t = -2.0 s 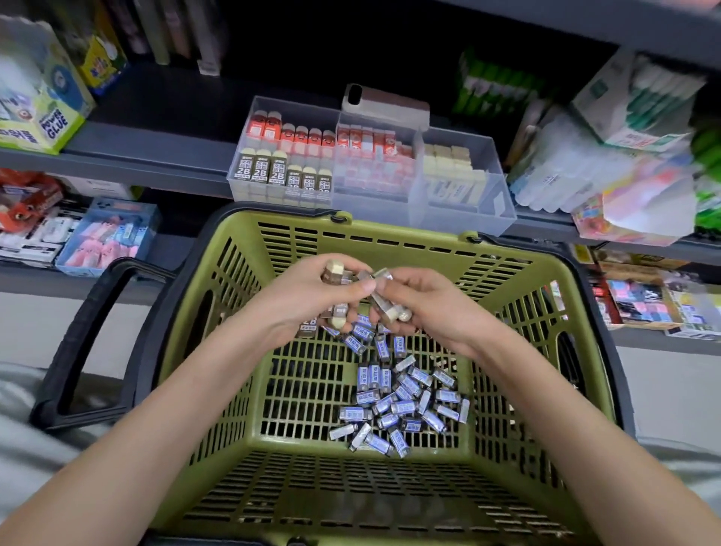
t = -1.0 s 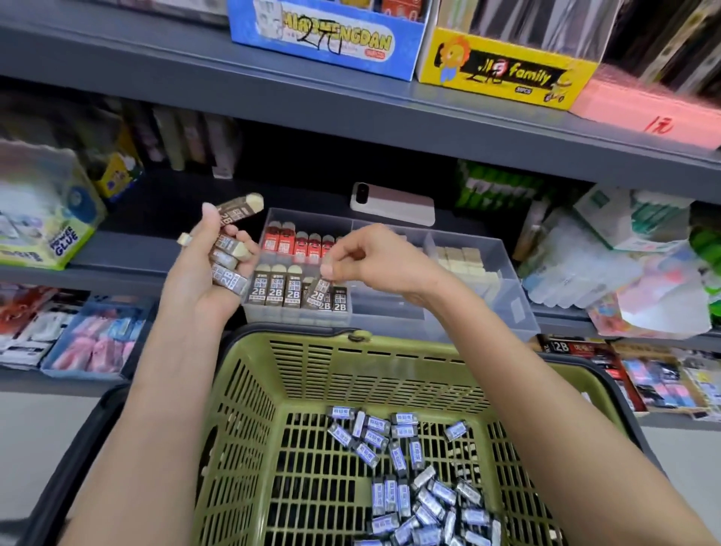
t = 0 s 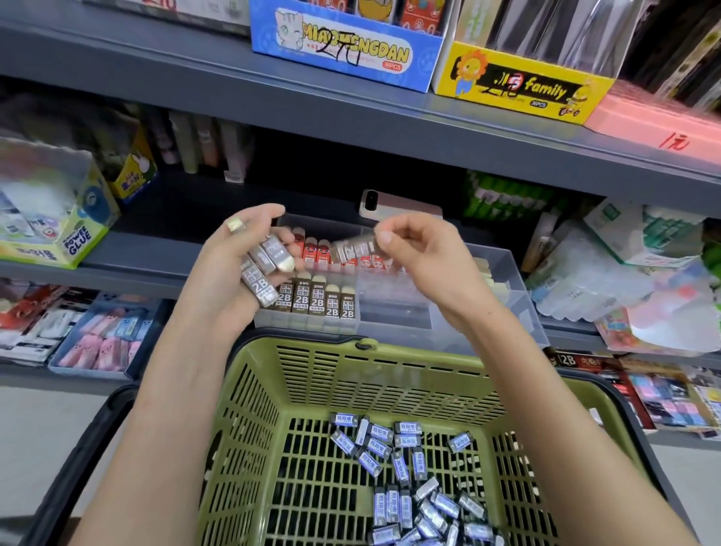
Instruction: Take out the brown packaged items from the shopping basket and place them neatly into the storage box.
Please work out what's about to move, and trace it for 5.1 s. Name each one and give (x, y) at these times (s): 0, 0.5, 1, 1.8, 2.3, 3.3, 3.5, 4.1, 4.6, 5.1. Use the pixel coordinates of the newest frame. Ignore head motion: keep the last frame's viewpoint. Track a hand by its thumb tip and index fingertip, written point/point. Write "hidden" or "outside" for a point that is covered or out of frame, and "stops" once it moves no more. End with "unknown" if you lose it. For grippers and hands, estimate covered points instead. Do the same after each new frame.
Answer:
brown 2B eraser: (355, 249) (344, 292) (332, 302) hidden hidden hidden hidden hidden hidden hidden
brown 2B eraser: hidden (289, 260) (289, 252) (351, 257) (332, 290) hidden hidden hidden hidden hidden
brown 2B eraser: hidden hidden hidden hidden (276, 267) (298, 270) (279, 279) hidden hidden (288, 283)
bunch of brown 2B erasers: (264, 268) (278, 286) (282, 287) (288, 301) (280, 301) (202, 254) (234, 265) (274, 272) (276, 281) (272, 282)
left hand: (271, 212)/(283, 212) (282, 231)/(289, 230) (269, 224)/(286, 222) (273, 228)/(292, 244) (255, 233)/(287, 241) (177, 228)/(197, 232) (210, 224)/(220, 231) (267, 235)/(269, 228) (257, 268)/(277, 251) (258, 269)/(275, 246)
right hand: (378, 231)/(372, 232) (344, 262)/(336, 267) (321, 280)/(324, 282) (362, 239)/(368, 226) (338, 269)/(330, 268) (288, 273)/(316, 301) (261, 279)/(292, 305) (265, 267)/(272, 245) (276, 275)/(288, 264) (290, 277)/(302, 275)

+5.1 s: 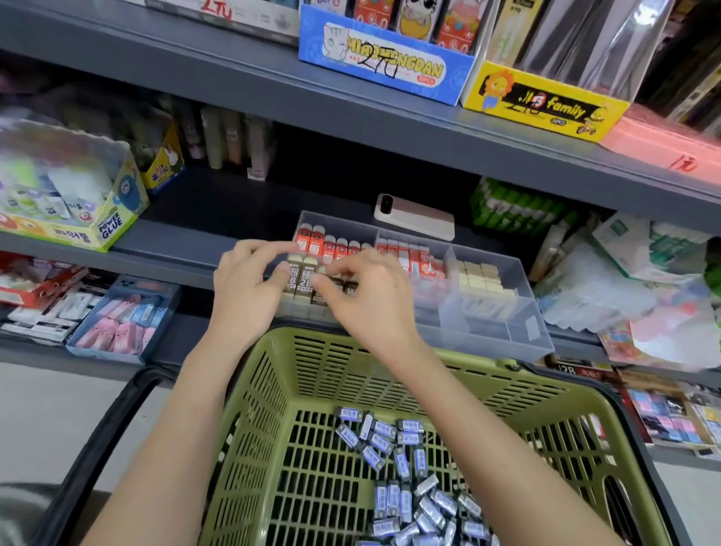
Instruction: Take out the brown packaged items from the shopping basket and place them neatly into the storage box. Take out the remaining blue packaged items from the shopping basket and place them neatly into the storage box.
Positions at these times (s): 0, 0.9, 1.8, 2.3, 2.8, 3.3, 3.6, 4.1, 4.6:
bunch of blue erasers: hidden hidden (378, 481) (373, 476) (383, 459) (347, 472) (354, 481) (378, 475) (379, 487)
left hand: (282, 262)/(298, 241) outside/(394, 475) (386, 496)/(388, 468) (382, 488)/(377, 480) (389, 440)/(412, 462) (361, 441)/(376, 458) (369, 440)/(379, 464) (393, 451)/(407, 471) (406, 464)/(405, 481)
right hand: (313, 271)/(324, 270) outside/(410, 471) (424, 502)/(425, 479) (433, 480)/(437, 471) (373, 485)/(376, 448) (377, 492)/(406, 450) (397, 466)/(408, 443) (426, 501)/(431, 474) (423, 537)/(420, 499)

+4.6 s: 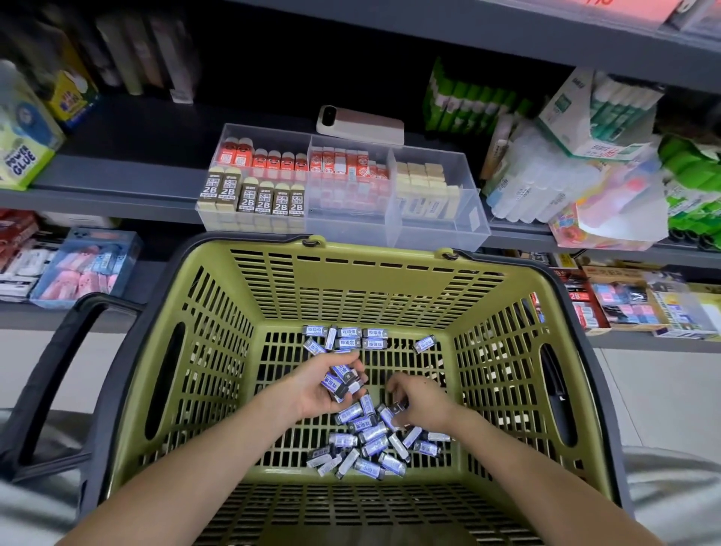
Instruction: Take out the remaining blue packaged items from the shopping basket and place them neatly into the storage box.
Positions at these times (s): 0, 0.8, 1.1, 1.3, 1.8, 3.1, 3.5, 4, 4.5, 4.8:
bunch of blue erasers: (340, 382) (304, 282) (265, 209) (253, 194) (242, 201) (251, 203) (268, 226) (244, 200) (249, 209) (249, 212)
blue-labelled eraser: (399, 404) (380, 273) (364, 202) (376, 186) (327, 201) hidden hidden hidden hidden hidden
blue-labelled eraser: hidden (327, 225) (270, 137) (243, 126) (229, 136) (240, 138) (306, 171) (322, 226) hidden hidden
left hand: (364, 361)/(364, 375) (335, 246)/(342, 258) (281, 157)/(297, 170) (259, 146)/(280, 160) (246, 156)/(270, 163) (257, 152)/(277, 177) (294, 174)/(301, 204) (218, 138)/(272, 171) (223, 144)/(280, 166) (232, 152)/(267, 172)
right hand: (391, 422)/(389, 394) (384, 275)/(367, 257) (367, 200)/(369, 208) (359, 146)/(377, 181) (332, 203)/(328, 203) (320, 178)/(330, 209) (300, 154)/(301, 149) (320, 220)/(330, 225) (262, 164)/(260, 166) (262, 197)/(254, 172)

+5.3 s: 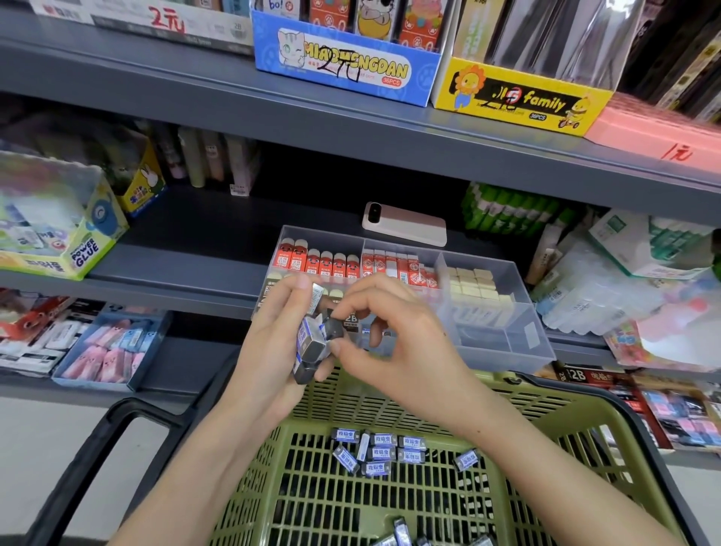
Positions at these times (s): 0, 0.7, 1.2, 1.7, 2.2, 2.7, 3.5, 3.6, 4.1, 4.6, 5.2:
bunch of blue erasers: (310, 339) (303, 336) (303, 337) (294, 330) (285, 321) (288, 323) (295, 324) (297, 325) (308, 350) (303, 343) (293, 344)
blue-labelled eraser: (333, 328) (382, 319) (372, 324) stops
blue-labelled eraser: hidden hidden hidden (312, 331) (374, 307) stops
blue-labelled eraser: hidden hidden hidden hidden hidden hidden hidden (303, 318) (325, 319) (417, 323) (406, 334)
blue-labelled eraser: hidden hidden hidden (272, 303) (260, 300) (265, 300) (266, 300) (267, 302) (302, 298) (303, 298) (293, 301)
left hand: (309, 276)/(329, 279) (300, 278)/(323, 285) (298, 278)/(317, 288) (288, 272)/(292, 273) (276, 267)/(283, 273) (284, 270)/(292, 272) (282, 271)/(290, 272) (282, 271)/(292, 274) (290, 280)/(312, 276) (300, 285)/(306, 276) (286, 280)/(298, 273)
right hand: (333, 338)/(328, 319) (370, 322)/(383, 324) (383, 310)/(387, 325) (316, 338)/(319, 342) (379, 296)/(394, 305) (386, 299)/(397, 317) (399, 311)/(391, 304) (408, 304)/(395, 300) (329, 306)/(332, 304) (401, 326)/(410, 317) (395, 325)/(399, 338)

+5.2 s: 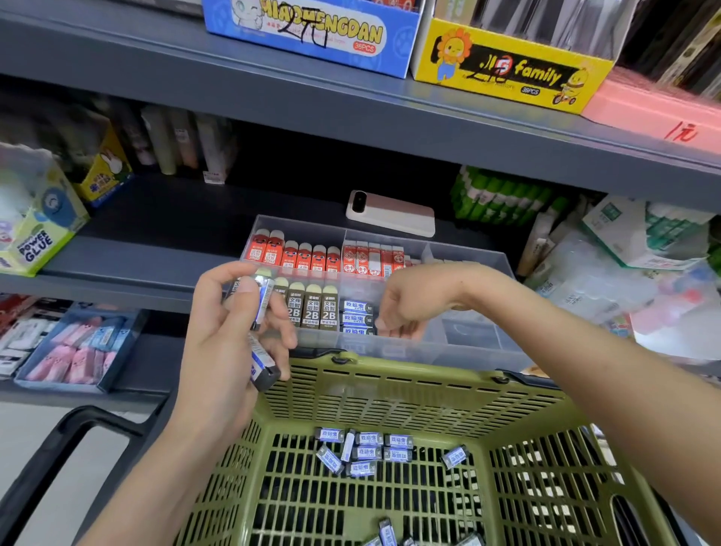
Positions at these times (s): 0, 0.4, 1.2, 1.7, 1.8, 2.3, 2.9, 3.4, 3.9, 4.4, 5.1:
bunch of blue erasers: (260, 347) (274, 357) (292, 400) (269, 382) (269, 381) (276, 389) (308, 378) (402, 302) (397, 319) stops
blue-labelled eraser: (260, 299) (284, 298) (338, 320) (393, 326) (390, 325) (392, 333) hidden hidden (394, 336) stops
left hand: (251, 276)/(265, 268) (277, 285)/(282, 285) (311, 299)/(324, 318) (270, 282)/(284, 296) (272, 283)/(283, 300) (280, 294)/(303, 309) (290, 291)/(316, 308) (351, 315)/(369, 308) (314, 313)/(334, 308) (315, 315)/(337, 313) (365, 374)/(374, 371)
right hand: (379, 321)/(382, 335) (376, 276)/(374, 300) (351, 319)/(339, 304) (380, 312)/(383, 311) (381, 309)/(384, 306) (385, 313)/(395, 327) (306, 385)/(325, 397) (394, 298)/(391, 299) (382, 308)/(384, 301) (384, 303)/(385, 306) (456, 402)/(449, 410)

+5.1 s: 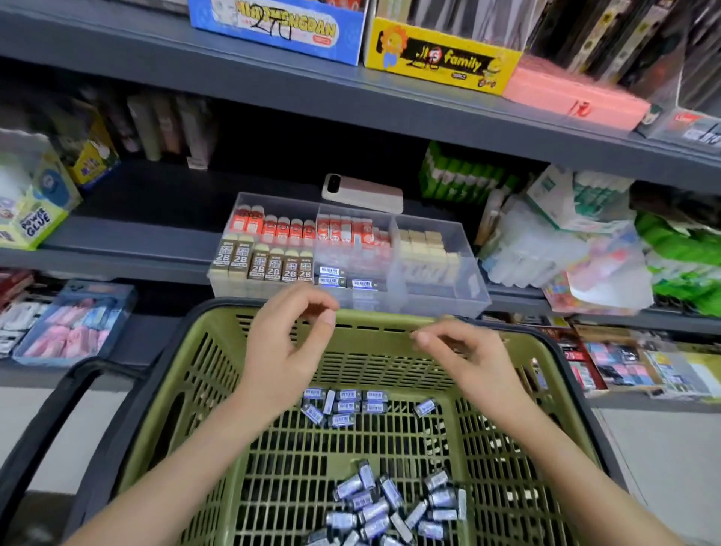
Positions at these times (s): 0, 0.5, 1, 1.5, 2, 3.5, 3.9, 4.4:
blue-labelled eraser: hidden hidden hidden (377, 413) (380, 390) (355, 267) stops
bunch of blue erasers: (318, 405) (318, 410) (323, 412) (319, 413) (343, 406) (271, 241) (279, 250) (294, 269)
blue-labelled eraser: hidden hidden hidden hidden hidden (278, 212) (290, 221) (359, 230)
left hand: (333, 307)/(342, 308) (318, 435)/(332, 381) (333, 422)/(342, 383) (337, 393)/(326, 394) (371, 364)/(381, 397) (280, 217)/(291, 224) (294, 227)/(297, 239) (336, 258)/(329, 259)
right hand: (412, 336)/(407, 343) (425, 429)/(425, 416) (378, 419)/(380, 387) (370, 419)/(378, 410) (361, 405)/(372, 395) (374, 256)/(380, 272) (372, 242)/(384, 260) (343, 225)/(339, 215)

